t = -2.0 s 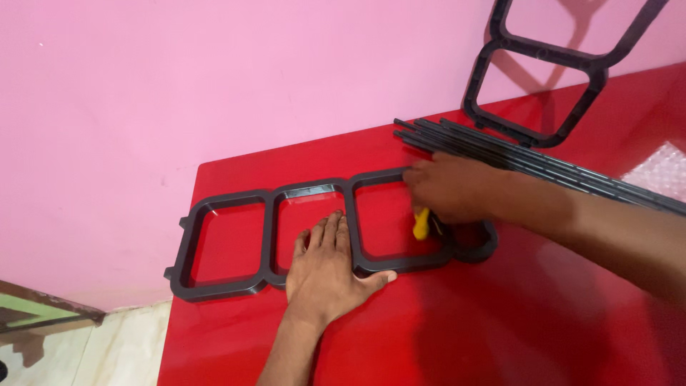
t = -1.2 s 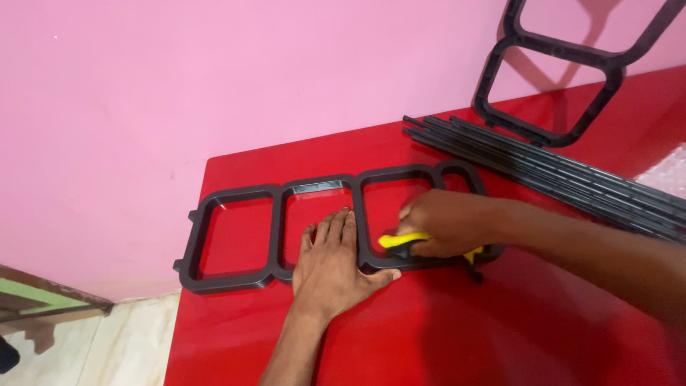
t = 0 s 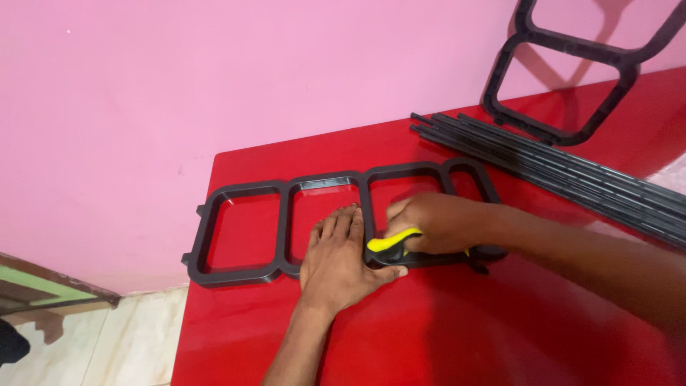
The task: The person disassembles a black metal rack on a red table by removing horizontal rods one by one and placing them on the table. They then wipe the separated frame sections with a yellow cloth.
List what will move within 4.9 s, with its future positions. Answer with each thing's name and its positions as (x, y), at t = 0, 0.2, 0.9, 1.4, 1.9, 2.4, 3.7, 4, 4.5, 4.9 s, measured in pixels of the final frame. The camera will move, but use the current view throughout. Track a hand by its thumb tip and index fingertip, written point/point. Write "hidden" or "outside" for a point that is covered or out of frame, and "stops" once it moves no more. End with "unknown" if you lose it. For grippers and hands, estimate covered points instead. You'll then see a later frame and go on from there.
yellow and black cleaning cloth: (393, 243) (387, 239) (385, 229) (374, 191) (371, 189) (379, 225) (378, 218) (391, 246) (393, 244) (415, 237)
left hand: (402, 276)/(355, 209) (403, 276)/(355, 208) (404, 279)/(358, 216) (405, 275)/(354, 210) (405, 276)/(356, 210) (403, 278)/(359, 223) (401, 276)/(357, 212) (398, 277)/(354, 211) stops
right hand: (410, 251)/(395, 248) (398, 245)/(387, 229) (396, 239)/(380, 223) (383, 208)/(374, 186) (383, 202)/(376, 184) (390, 236)/(381, 215) (390, 231)/(386, 215) (412, 248)/(393, 247) (406, 248)/(385, 247) (429, 240)/(418, 241)

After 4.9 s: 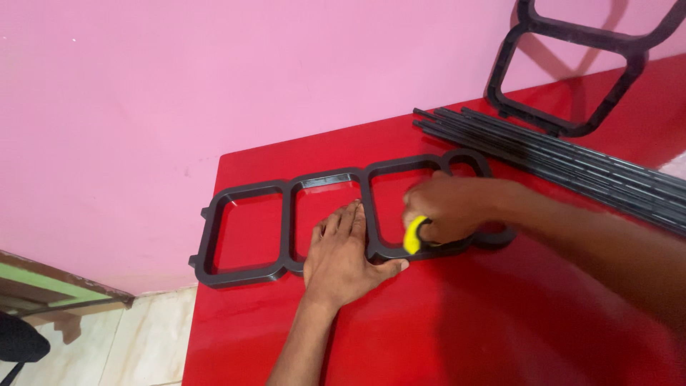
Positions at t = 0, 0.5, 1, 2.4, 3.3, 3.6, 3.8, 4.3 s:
yellow and black cleaning cloth: (416, 234) (435, 231) (418, 185) (427, 163) (461, 182) (459, 192) (444, 167) (465, 208)
left hand: (403, 269)/(356, 204) (400, 270)/(355, 195) (399, 270)/(356, 201) (399, 266)/(356, 201) (405, 262)/(400, 233) stops
right hand: (430, 237)/(418, 237) (451, 237)/(454, 239) (435, 192)/(439, 181) (444, 173)/(433, 151) (470, 198)/(464, 181) (471, 202)/(464, 185) (456, 177)/(448, 164) (477, 219)/(466, 203)

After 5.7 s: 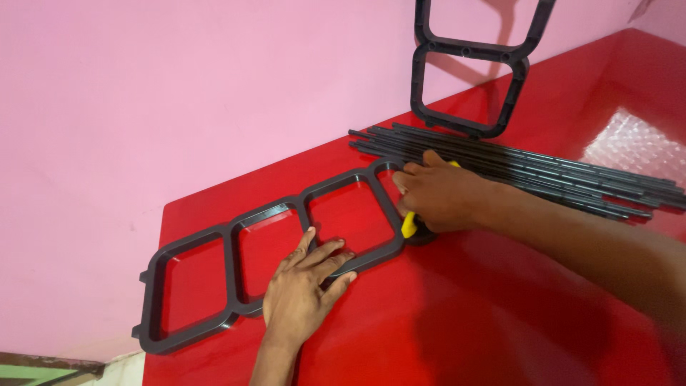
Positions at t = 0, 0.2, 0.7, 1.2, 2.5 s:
yellow and black cleaning cloth: (412, 224) (409, 223) (408, 205) (410, 215) (384, 176)
right hand: (426, 216)/(410, 221) (419, 224)/(412, 229) (419, 196)/(413, 202) (421, 206)/(417, 212) (392, 177)/(383, 168)

